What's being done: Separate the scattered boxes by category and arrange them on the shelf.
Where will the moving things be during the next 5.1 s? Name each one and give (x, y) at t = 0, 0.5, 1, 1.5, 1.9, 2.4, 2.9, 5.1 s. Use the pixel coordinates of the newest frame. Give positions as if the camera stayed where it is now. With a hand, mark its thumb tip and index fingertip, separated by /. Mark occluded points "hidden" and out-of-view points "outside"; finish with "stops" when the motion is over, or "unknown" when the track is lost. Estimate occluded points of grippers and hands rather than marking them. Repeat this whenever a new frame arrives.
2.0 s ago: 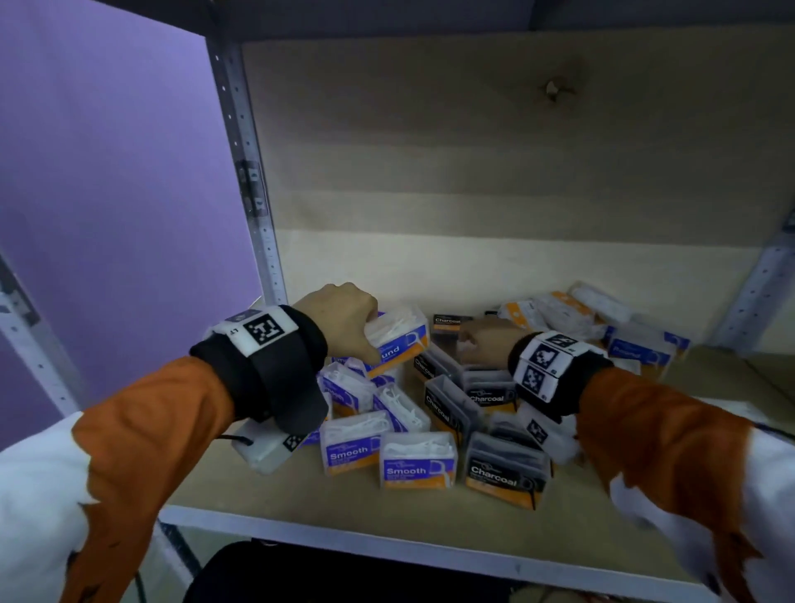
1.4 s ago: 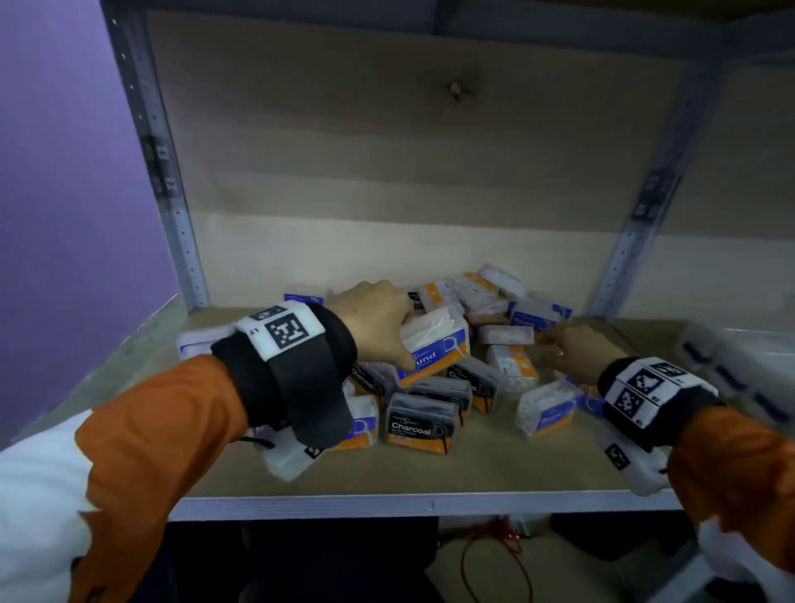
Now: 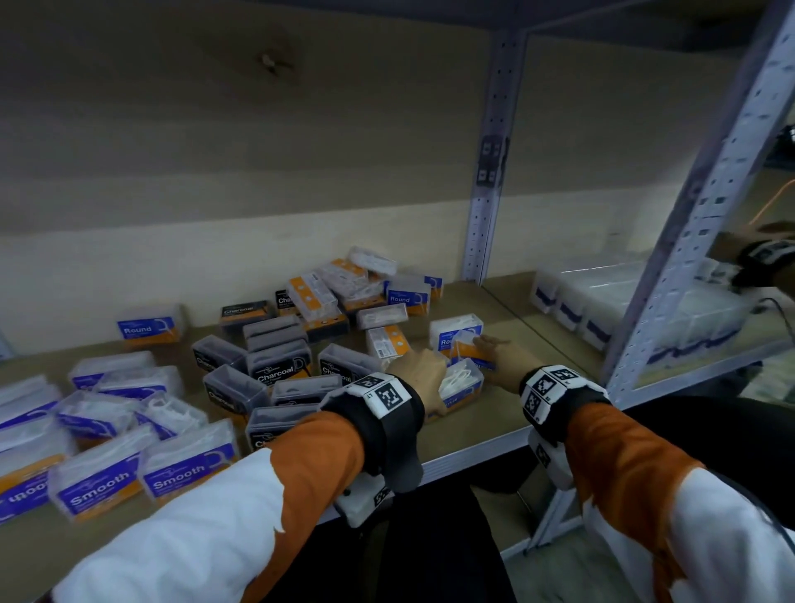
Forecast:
blue and orange Round floss box: hidden hidden hidden hidden hidden hidden (410, 380) (415, 365)
left hand: (444, 406)/(435, 386) (441, 401)/(426, 380) (443, 390)/(429, 377) (442, 388)/(434, 369) (444, 389)/(437, 370) (443, 389)/(432, 376) (417, 370)/(426, 356) unknown
right hand: (471, 367)/(473, 332) (478, 367)/(473, 331) (472, 368)/(471, 332) (474, 366)/(472, 333) (478, 364)/(474, 334) (477, 362)/(472, 333) (463, 324)/(457, 315) unknown

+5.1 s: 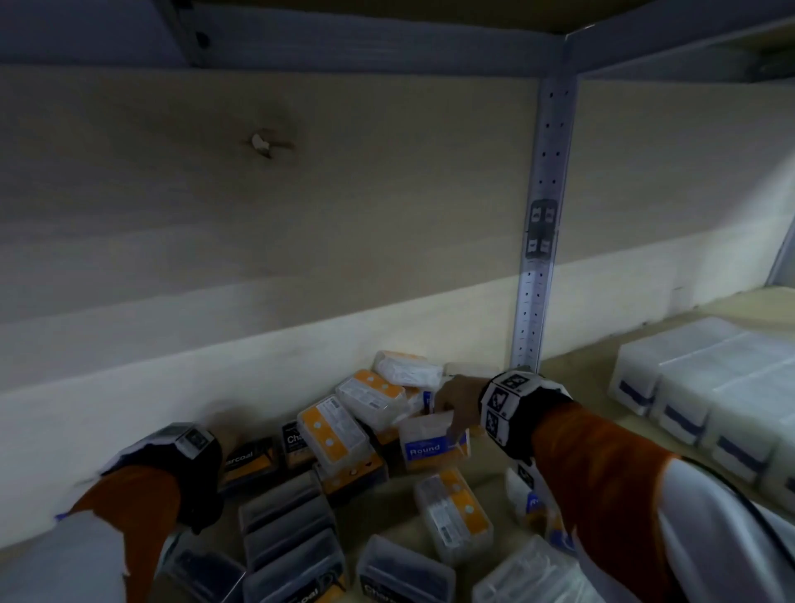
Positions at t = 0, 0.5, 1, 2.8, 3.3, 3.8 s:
blue and orange Round floss box: hidden (453, 427) (505, 423) (541, 443) (541, 443) hidden
Round floss box with orange back label: (333, 434) (333, 434) (333, 434) (333, 434) (333, 434) (350, 461)
Round floss box with orange back label: (453, 513) (453, 513) (453, 513) hidden hidden (447, 487)
black Charcoal floss box: (296, 443) (296, 443) (296, 443) hidden hidden (316, 432)

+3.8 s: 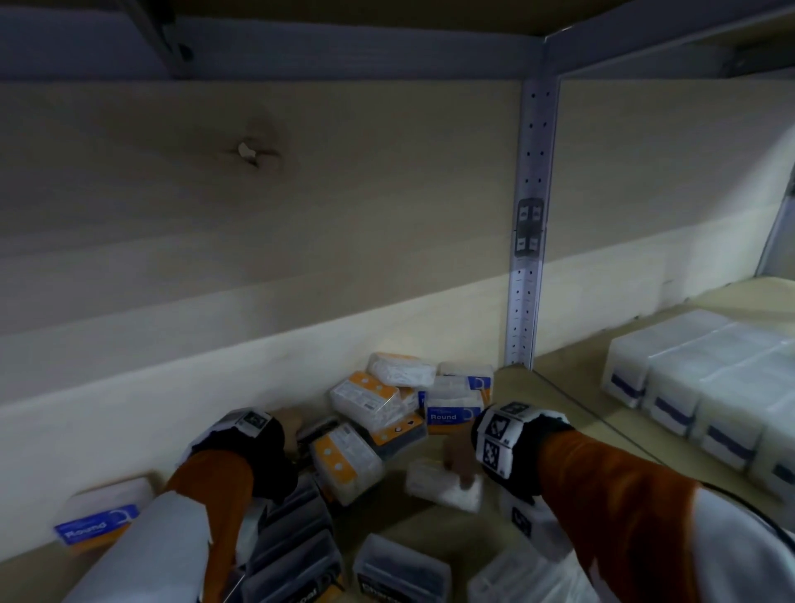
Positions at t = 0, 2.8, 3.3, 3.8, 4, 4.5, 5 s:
blue and orange Round floss box: (453, 412) (450, 410) (459, 416) (467, 422) (471, 412) (493, 396) (549, 408)
Round floss box with orange back label: (347, 463) hidden hidden (350, 459) (341, 454) (350, 453) (397, 466)
Round floss box with orange back label: (443, 485) (476, 507) stops
right hand: (465, 471)/(458, 457) (467, 412)/(463, 389) unknown

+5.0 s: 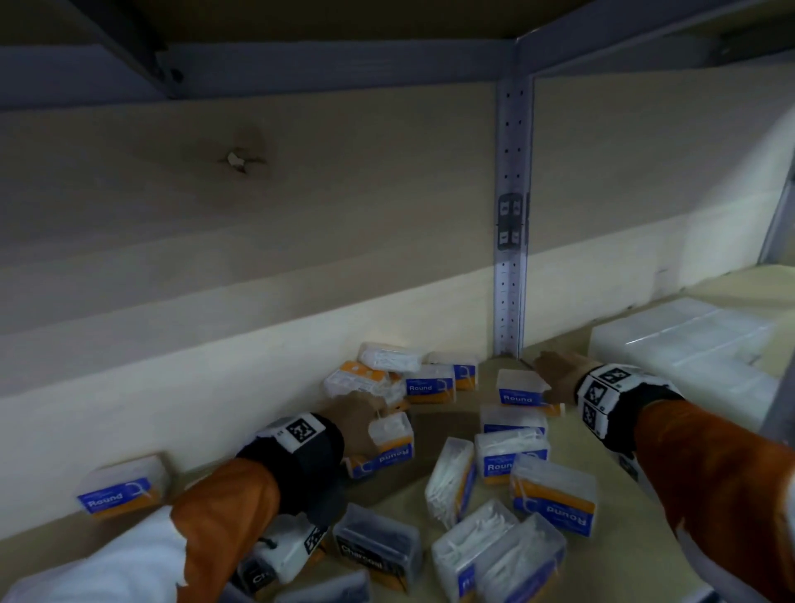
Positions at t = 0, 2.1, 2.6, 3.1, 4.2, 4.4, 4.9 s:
blue and orange Round floss box: (430, 384) hidden (426, 386) (426, 385) (464, 413) stops
clear floss box with white picks: (390, 358) (390, 358) (390, 358) (390, 358) (423, 379) stops
Round floss box with orange back label: (383, 445) (406, 462) stops
black Charcoal floss box: hidden hidden (345, 449) (339, 433) (346, 468) (346, 468) (341, 479)

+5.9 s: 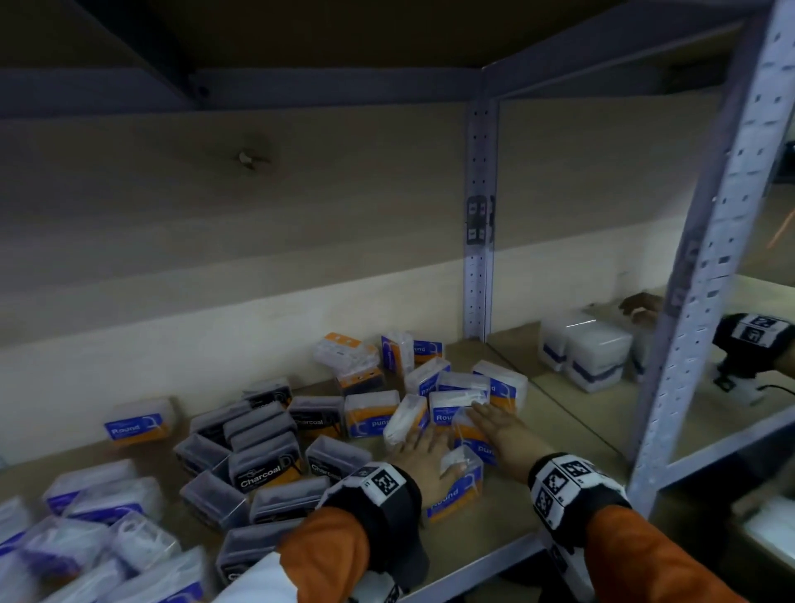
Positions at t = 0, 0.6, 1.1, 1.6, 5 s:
left hand: (461, 463)/(446, 426) (463, 466)/(447, 431) (461, 466)/(445, 433) (462, 468)/(446, 432) (351, 330)/(346, 311)

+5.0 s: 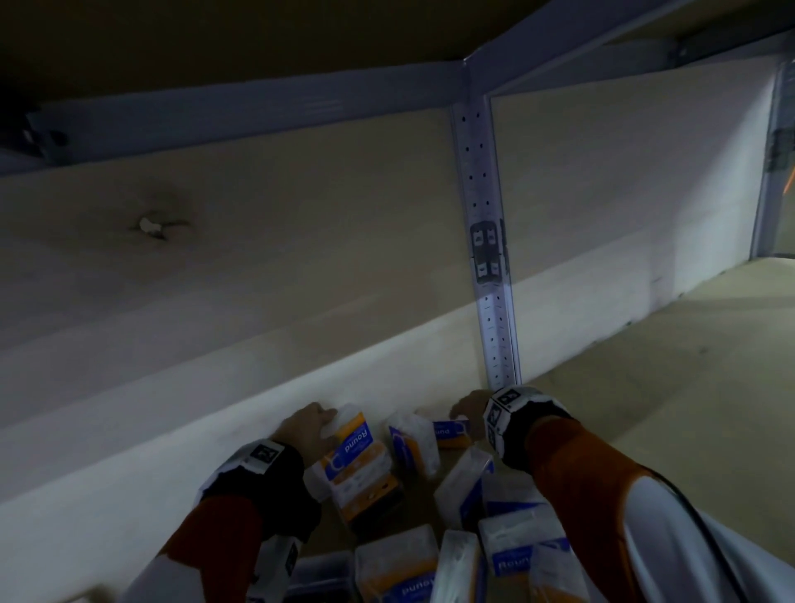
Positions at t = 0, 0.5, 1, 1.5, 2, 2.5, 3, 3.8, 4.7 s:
blue and orange Round floss box: hidden hidden (452, 436) (508, 385) (627, 454) (657, 540) (646, 564) (651, 585) hidden
Round floss box with orange back label: (347, 443) (348, 444) (347, 443) (409, 430) (638, 586) outside outside outside hidden
left hand: (342, 431)/(333, 401) (338, 432)/(332, 403) (338, 430)/(332, 406) (407, 436)/(404, 397) (593, 583)/(623, 508) outside outside outside/(638, 601) (347, 478)/(358, 445)

